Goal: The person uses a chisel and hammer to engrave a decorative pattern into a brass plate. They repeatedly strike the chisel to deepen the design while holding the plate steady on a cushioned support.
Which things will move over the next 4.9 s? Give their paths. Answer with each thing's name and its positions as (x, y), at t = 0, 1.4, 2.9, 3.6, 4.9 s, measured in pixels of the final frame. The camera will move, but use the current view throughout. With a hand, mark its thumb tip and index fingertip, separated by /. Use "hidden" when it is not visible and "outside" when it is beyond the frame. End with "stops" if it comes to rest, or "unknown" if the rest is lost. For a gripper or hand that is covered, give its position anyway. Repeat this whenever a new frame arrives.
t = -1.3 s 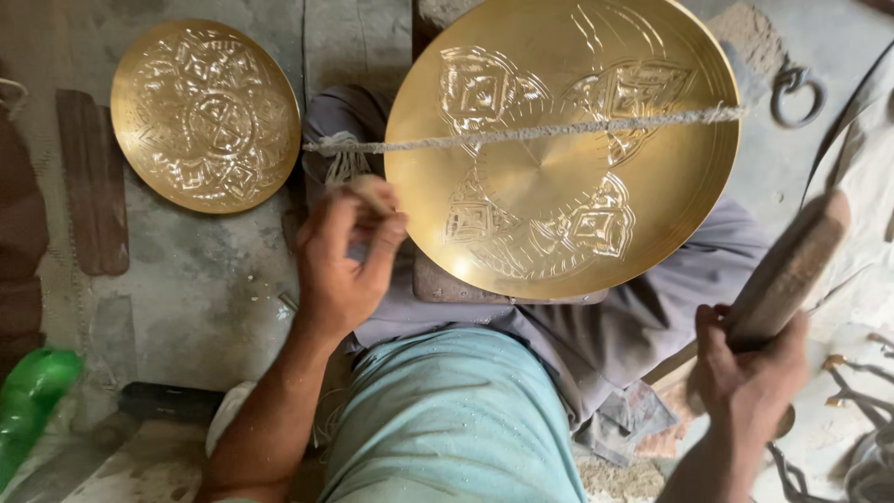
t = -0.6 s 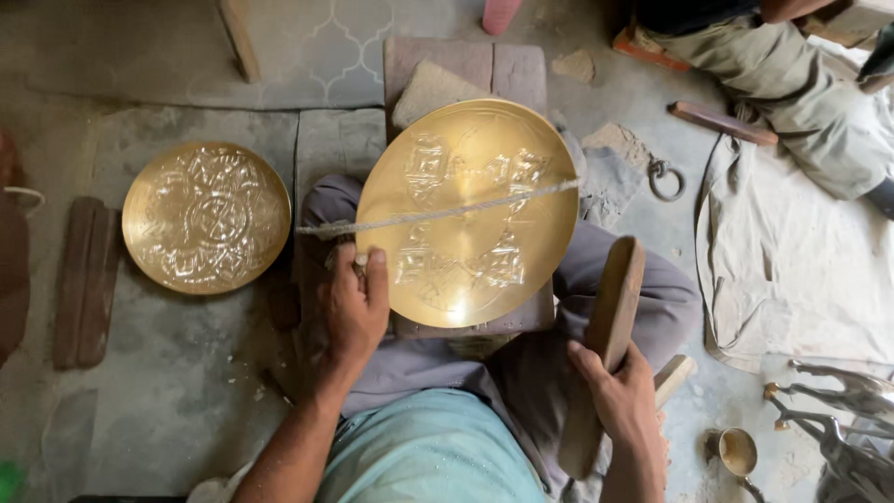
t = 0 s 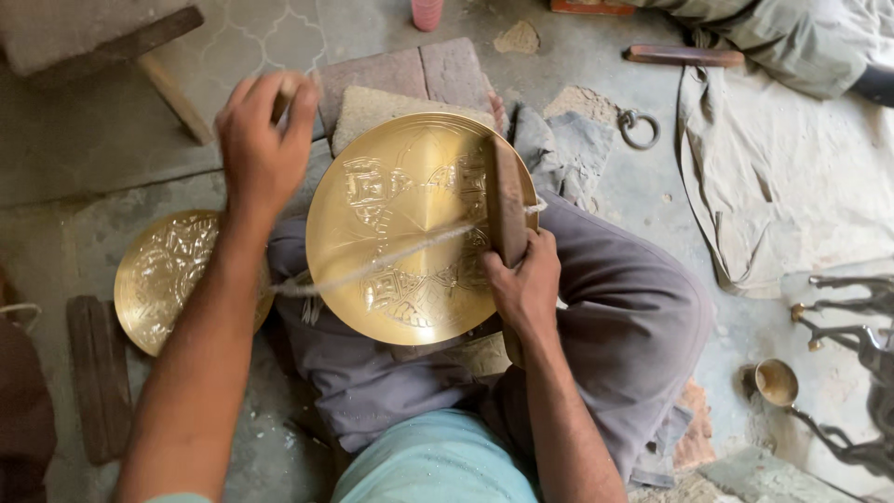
wooden mallet stick: (508, 245) (601, 174) (562, 147) (558, 153) (568, 173)
small metal chisel: (285, 95) (266, 275) (455, 235) (450, 236) (446, 232)
left hand: (318, 74)/(307, 73) (295, 264)/(281, 259) (468, 236)/(456, 238) (463, 238)/(451, 236) (457, 238)/(447, 233)
right hand: (490, 253)/(512, 236) (560, 205)/(570, 202) (548, 149)/(529, 127) (556, 156)/(522, 143) (567, 174)/(547, 160)

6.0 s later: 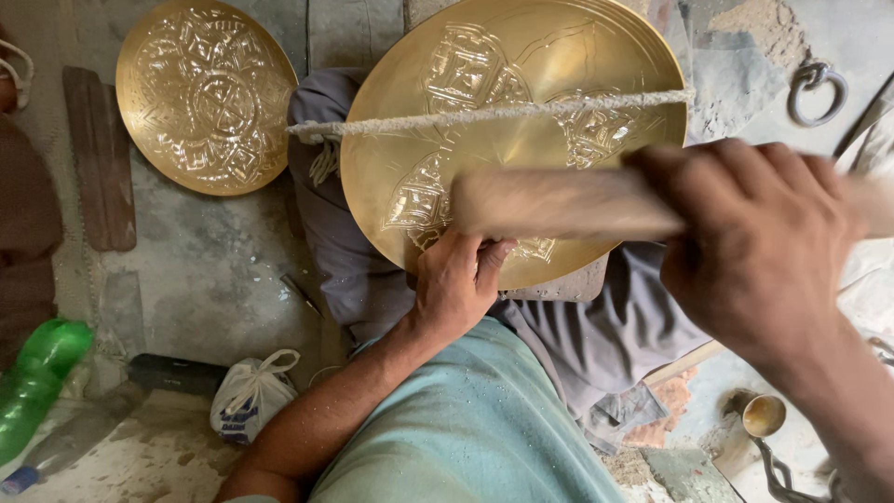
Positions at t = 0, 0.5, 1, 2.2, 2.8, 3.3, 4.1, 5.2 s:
wooden mallet stick: (677, 204) (667, 185) (734, 203) (675, 162) (781, 209) (678, 177) (701, 230) (684, 220)
small metal chisel: (486, 243) (490, 226) (502, 232) (492, 225) (502, 234) stops
right hand: (652, 202)/(649, 152) (675, 199)/(661, 141) (696, 214)/(673, 149) (684, 205)/(677, 122) (699, 221)/(686, 167) (676, 226)/(666, 147) (672, 228)/(675, 169) (675, 238)/(684, 194)

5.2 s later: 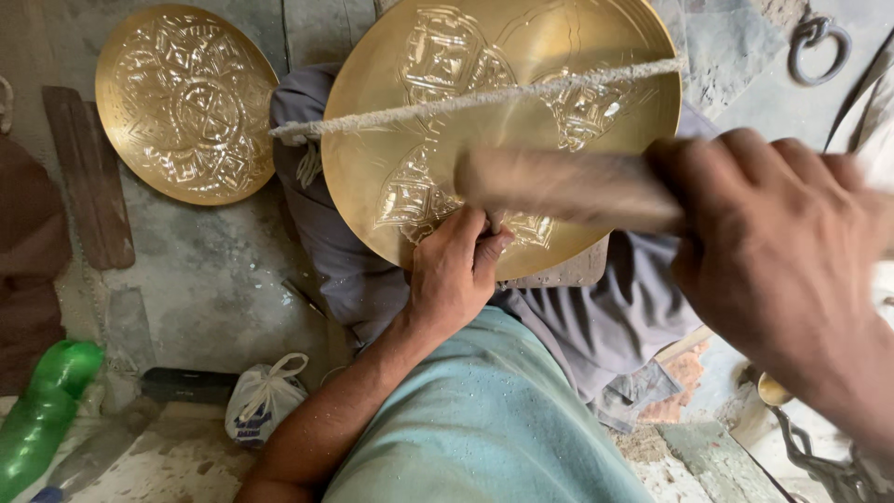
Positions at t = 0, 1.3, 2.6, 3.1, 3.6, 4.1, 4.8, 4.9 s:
wooden mallet stick: (684, 196) (716, 238) (619, 173) (626, 168) (696, 91) (647, 124) (710, 176) (684, 162)
small metal chisel: (494, 221) (478, 218) (470, 217) (472, 216) (472, 216) (474, 216) (472, 226) (473, 215)
left hand: (508, 234)/(493, 223) (493, 235)/(480, 218) (490, 234)/(474, 227) (492, 232)/(476, 225) (493, 232)/(474, 224) (497, 234)/(480, 214) (493, 232)/(473, 222) (495, 233)/(471, 225)
right hand: (676, 214)/(683, 168) (687, 233)/(680, 202) (611, 176)/(636, 145) (611, 166)/(632, 129) (614, 166)/(641, 127) (635, 167)/(642, 109) (661, 161)/(643, 113) (644, 153)/(642, 115)

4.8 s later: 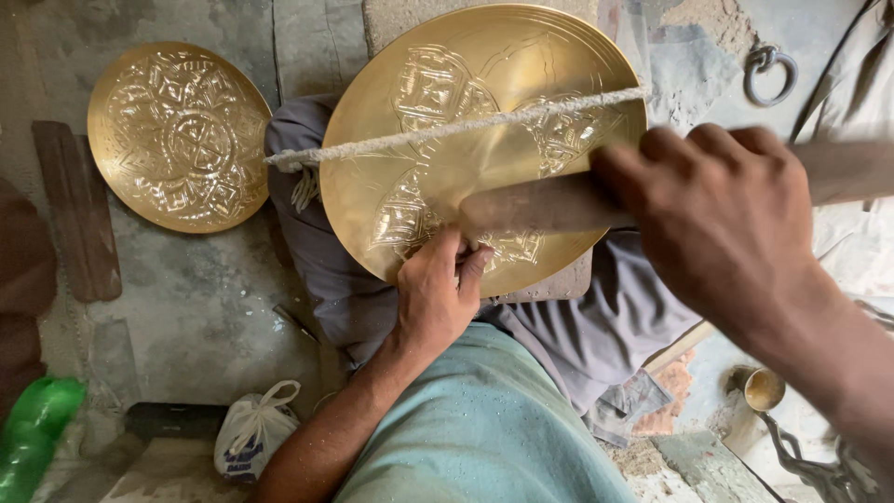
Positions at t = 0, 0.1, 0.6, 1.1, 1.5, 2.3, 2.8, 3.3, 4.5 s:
wooden mallet stick: (684, 190) (661, 178) (657, 192) (613, 188) (616, 182) (628, 196) (648, 214) (643, 230) (609, 201)
right hand: (640, 178)/(621, 136) (624, 171)/(620, 137) (630, 184)/(624, 158) (617, 210)/(629, 178) (610, 209)/(623, 175) (635, 202)/(628, 181) (620, 214)/(629, 188) (628, 231)/(627, 210) (615, 226)/(585, 162)

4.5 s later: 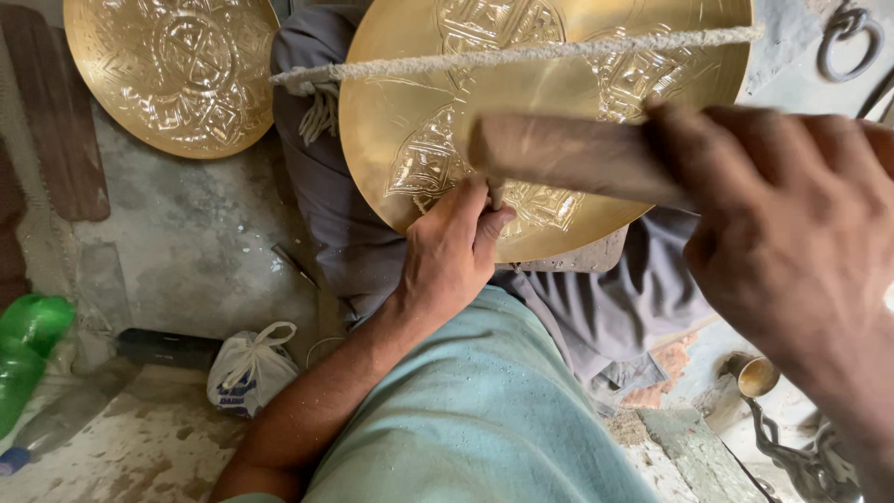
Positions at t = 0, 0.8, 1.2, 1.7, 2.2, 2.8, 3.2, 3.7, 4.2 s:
wooden mallet stick: hidden (810, 87) (829, 117) hidden hidden (874, 160) (793, 170) (711, 146) (723, 154)
right hand: (695, 200)/(681, 115) (692, 180)/(715, 105) (706, 161)/(707, 85) (692, 173)/(733, 87) (725, 174)/(714, 84) (711, 192)/(694, 118) (698, 196)/(694, 140) (694, 219)/(686, 144) (694, 222)/(699, 154)

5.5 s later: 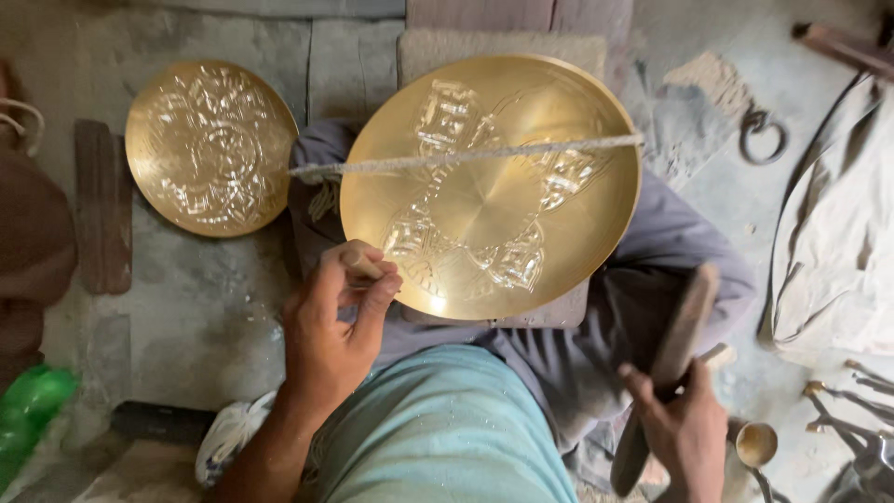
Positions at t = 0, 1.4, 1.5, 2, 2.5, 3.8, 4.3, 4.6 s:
wooden mallet stick: (666, 380) (560, 460) (560, 460) (560, 460) (556, 417) (503, 232) (535, 211) (477, 191)
small metal chisel: (363, 265) (430, 331) (422, 335) (375, 325) (434, 273) (443, 257) (446, 265) (443, 253)
left hand: (393, 278)/(380, 259) (453, 353)/(435, 320) (452, 356)/(434, 323) (403, 342)/(385, 317) (448, 287)/(436, 254) (460, 274)/(445, 257) (459, 270)/(443, 250) (458, 270)/(439, 244)
right hand: (632, 375)/(672, 371) (666, 345)/(672, 331) (680, 350)/(685, 336) (655, 378)/(653, 362) (570, 408)/(556, 368) (606, 256)/(579, 173) (607, 224)/(560, 191) (598, 223)/(580, 160)

